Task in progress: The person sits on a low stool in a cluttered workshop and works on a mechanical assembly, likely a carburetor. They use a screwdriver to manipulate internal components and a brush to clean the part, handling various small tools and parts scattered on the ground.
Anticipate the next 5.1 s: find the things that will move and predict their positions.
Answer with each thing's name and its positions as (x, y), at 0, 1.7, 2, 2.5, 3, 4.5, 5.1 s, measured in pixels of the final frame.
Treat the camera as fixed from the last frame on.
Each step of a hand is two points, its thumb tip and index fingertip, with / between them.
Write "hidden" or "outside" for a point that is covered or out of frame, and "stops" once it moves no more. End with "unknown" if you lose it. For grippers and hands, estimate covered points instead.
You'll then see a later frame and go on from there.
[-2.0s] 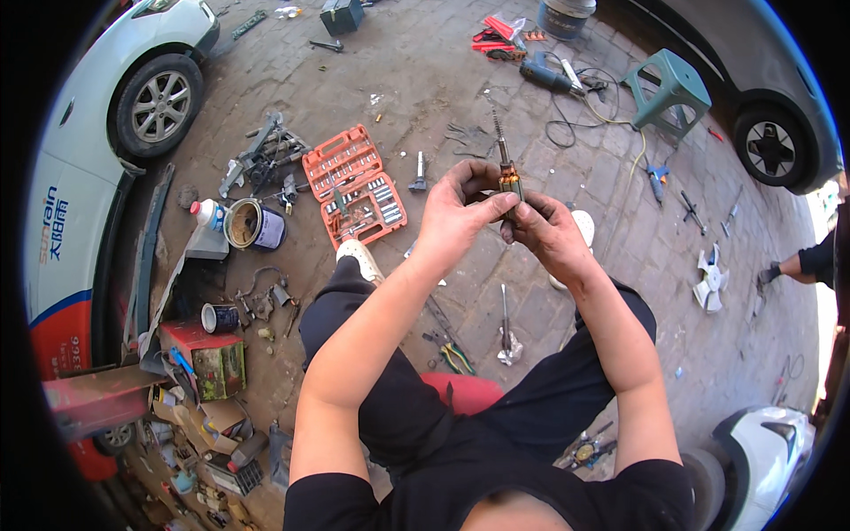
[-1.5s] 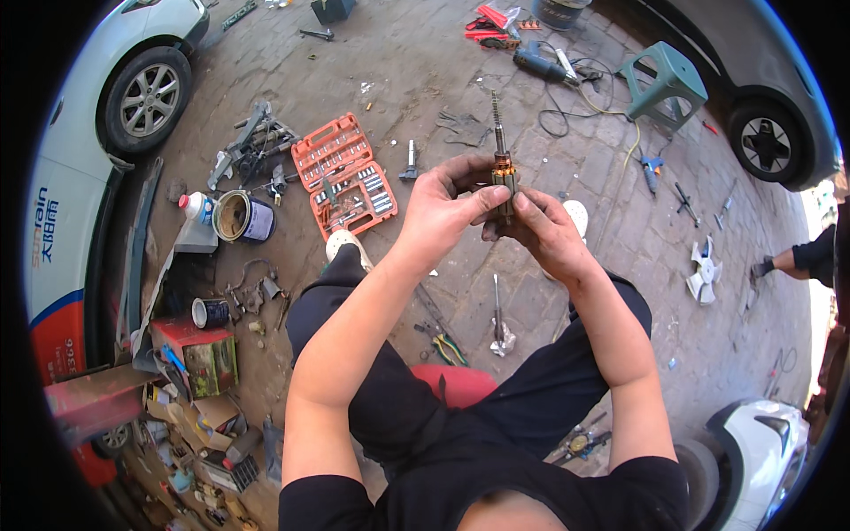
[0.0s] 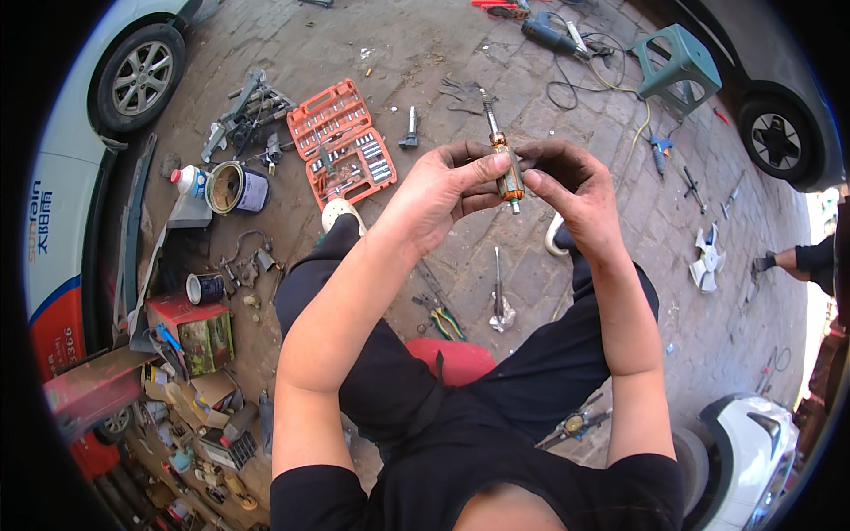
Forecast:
motor armature with copper windings and worm shaft: (502, 153) (498, 153) (498, 157) (494, 157) (495, 158) (445, 145) (383, 134)
left hand: (505, 157)/(503, 156) (499, 171)/(505, 141) (502, 176)/(503, 141) (495, 167)/(498, 146) (492, 169)/(497, 146) (426, 121)/(436, 116) (368, 128)/(381, 118)
right hand: (527, 177)/(525, 154) (514, 193)/(512, 161) (511, 193)/(508, 163) (506, 199)/(510, 166) (504, 199)/(511, 164) (522, 170)/(524, 165) (492, 294)/(508, 292)

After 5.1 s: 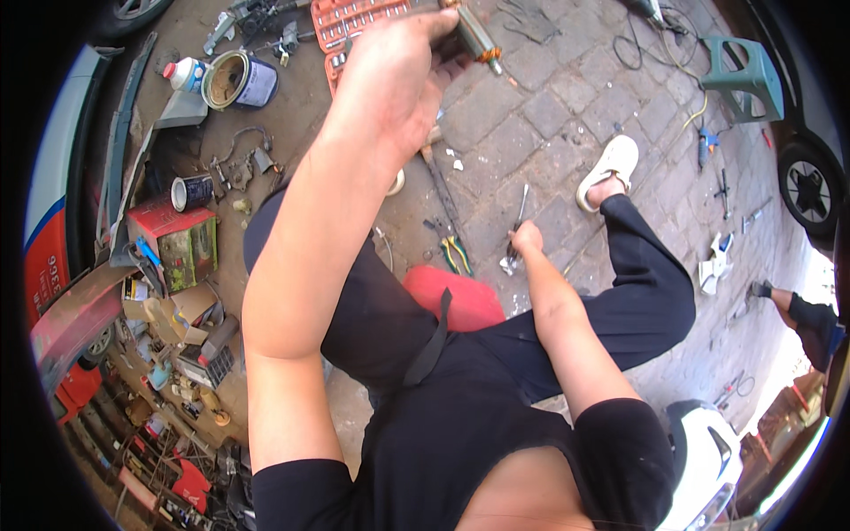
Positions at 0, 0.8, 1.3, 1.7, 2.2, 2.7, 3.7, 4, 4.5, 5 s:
motor armature with copper windings and worm shaft: (467, 27) (532, 31) (529, 41) (485, 14) hidden hidden (333, 259) (354, 247) (333, 277) (222, 107)
flathead screwdriver with dark handle: (519, 223) (612, 119) (589, 127) (584, 117) (525, 193) (492, 213) hidden hidden hidden (525, 198)
left hand: (450, 14)/(468, 6) (527, 39)/(536, 17) (538, 53)/(530, 27) (492, 18)/(497, 6) outside (315, 56)/(333, 41) (342, 254)/(331, 255) (364, 251)/(351, 251) (346, 270)/(337, 276) (279, 106)/(242, 83)
right hand: (508, 232)/(524, 233) (619, 152)/(609, 145) (609, 159)/(608, 142) (599, 147)/(595, 137) (525, 199)/(536, 199) (478, 219)/(483, 212) (510, 243)/(512, 237) (512, 242)/(514, 236) (502, 206)/(503, 198) (561, 183)/(508, 89)

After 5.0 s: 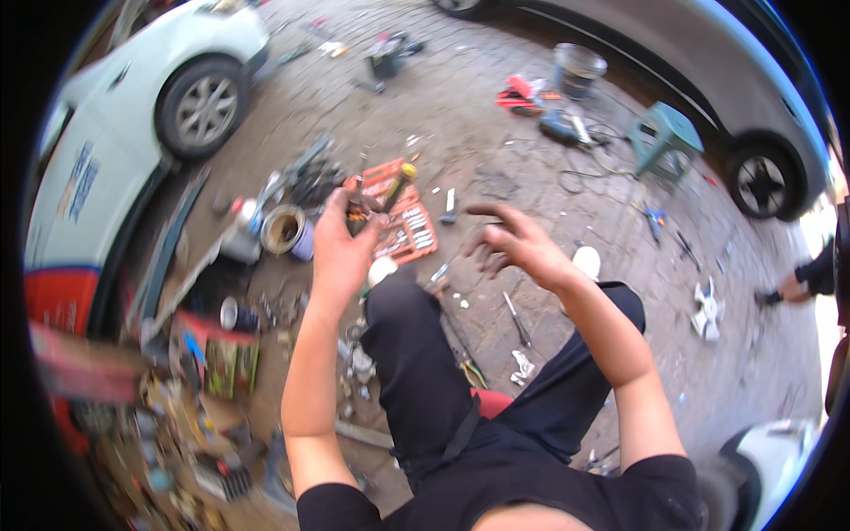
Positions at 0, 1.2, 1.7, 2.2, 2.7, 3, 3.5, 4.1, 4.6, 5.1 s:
motor armature with copper windings and worm shaft: (359, 216) (513, 199) (504, 192) (507, 195) (510, 197) (510, 197) (503, 192) (503, 183) (508, 182) (508, 193)
hook pick with black and yellow handle: (386, 206) (576, 226) (557, 231) (565, 225) (554, 228) (557, 222) (557, 228) (542, 229) (546, 228) (549, 232)
left hand: (385, 221)/(369, 209) (524, 207)/(522, 191) (516, 197)/(511, 182) (517, 197)/(517, 187) (517, 199)/(519, 189) (518, 199)/(520, 189) (510, 194)/(512, 183) (511, 186)/(512, 175) (526, 188)/(519, 170) (528, 196)/(516, 191)
right hand: (491, 228)/(474, 214) (609, 237)/(581, 223) (575, 251)/(566, 227) (573, 236)/(569, 221) (560, 236)/(549, 235) (561, 233)/(554, 228) (561, 238)/(559, 231) (547, 237)/(535, 239) (558, 228)/(543, 252) (553, 229)/(550, 253)

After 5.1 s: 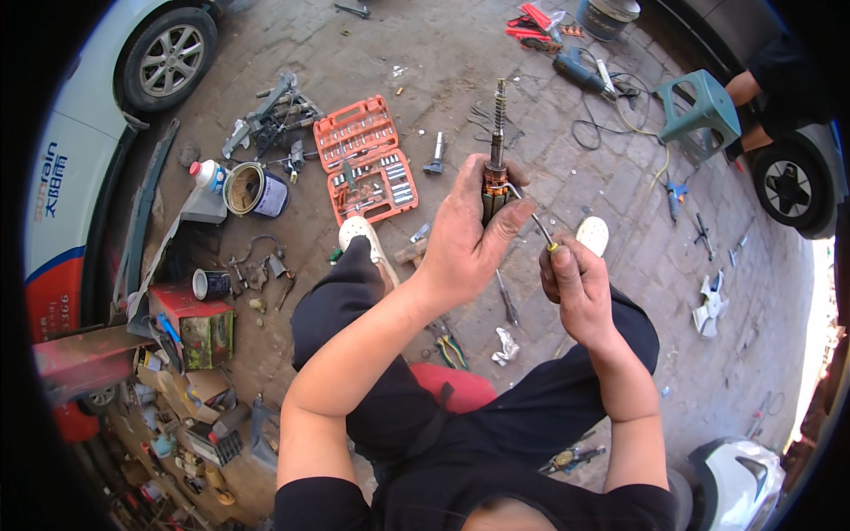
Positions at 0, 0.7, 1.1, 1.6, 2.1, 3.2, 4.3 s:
motor armature with copper windings and worm shaft: (495, 189) (488, 193) (491, 204) (487, 211) (524, 265) (517, 232) (508, 201)
hook pick with black and yellow handle: (552, 247) (541, 253) (549, 260) (547, 267) (559, 275) (582, 219) (583, 253)
left hand: (528, 201)/(509, 183) (520, 207)/(503, 189) (523, 220)/(497, 183) (530, 238)/(491, 195) (534, 256)/(510, 233) (506, 220)/(534, 233) (515, 215)/(516, 177)
right hand: (559, 251)/(549, 274) (555, 253)/(546, 290) (560, 259)/(553, 293) (554, 272)/(541, 291) (567, 271)/(544, 300) (593, 223)/(571, 250) (579, 260)/(578, 268)

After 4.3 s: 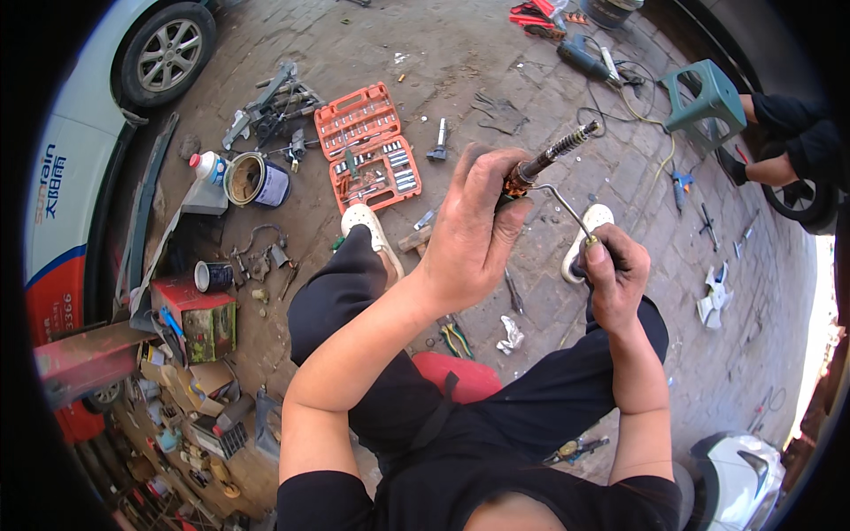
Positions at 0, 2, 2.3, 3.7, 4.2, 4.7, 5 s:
motor armature with copper windings and worm shaft: (515, 186) (522, 193) (521, 193) (423, 215) (395, 204) stops
flathead screwdriver with dark handle: (511, 285) (511, 285) (511, 285) (515, 276) (491, 260) (482, 286) (484, 290)
hook pick with black and yellow handle: (591, 240) (602, 212) (601, 213) (554, 283) stops
left hand: (523, 199)/(524, 161) (491, 162)/(555, 189) (502, 175)/(549, 184) (418, 175)/(441, 197) (383, 163)/(409, 178) (386, 155)/(414, 174) (376, 147)/(411, 168)
right hand: (588, 248)/(586, 256) (609, 215)/(590, 237) (606, 216)/(587, 238) (508, 286)/(521, 284) (510, 302)/(513, 272) (509, 331)/(508, 290) (513, 333)/(513, 290)

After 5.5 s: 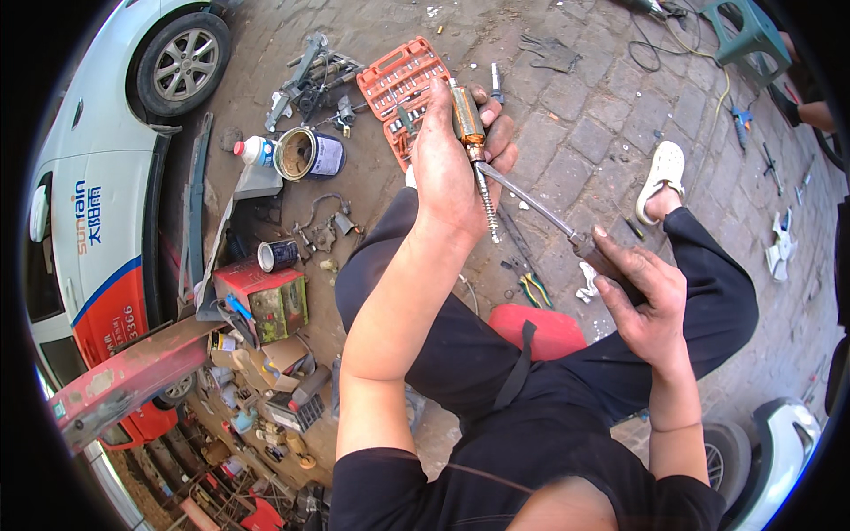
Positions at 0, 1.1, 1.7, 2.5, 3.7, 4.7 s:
motor armature with copper windings and worm shaft: (471, 138) (454, 134) (426, 123) (486, 118) (598, 173) (527, 247)
flathead screwdriver with dark handle: (568, 234) (544, 232) (520, 222) (593, 178) (564, 210) (564, 210)
left hand: (433, 80)/(481, 101) (421, 86)/(461, 96) (382, 84)/(425, 88) (449, 68)/(473, 66) (613, 132)/(605, 125) (362, 65)/(366, 57)
right hand: (603, 282)/(601, 232) (578, 283)/(576, 235) (555, 277)/(549, 225) (588, 220)/(602, 197) (626, 184)/(602, 204) (640, 143)/(627, 73)

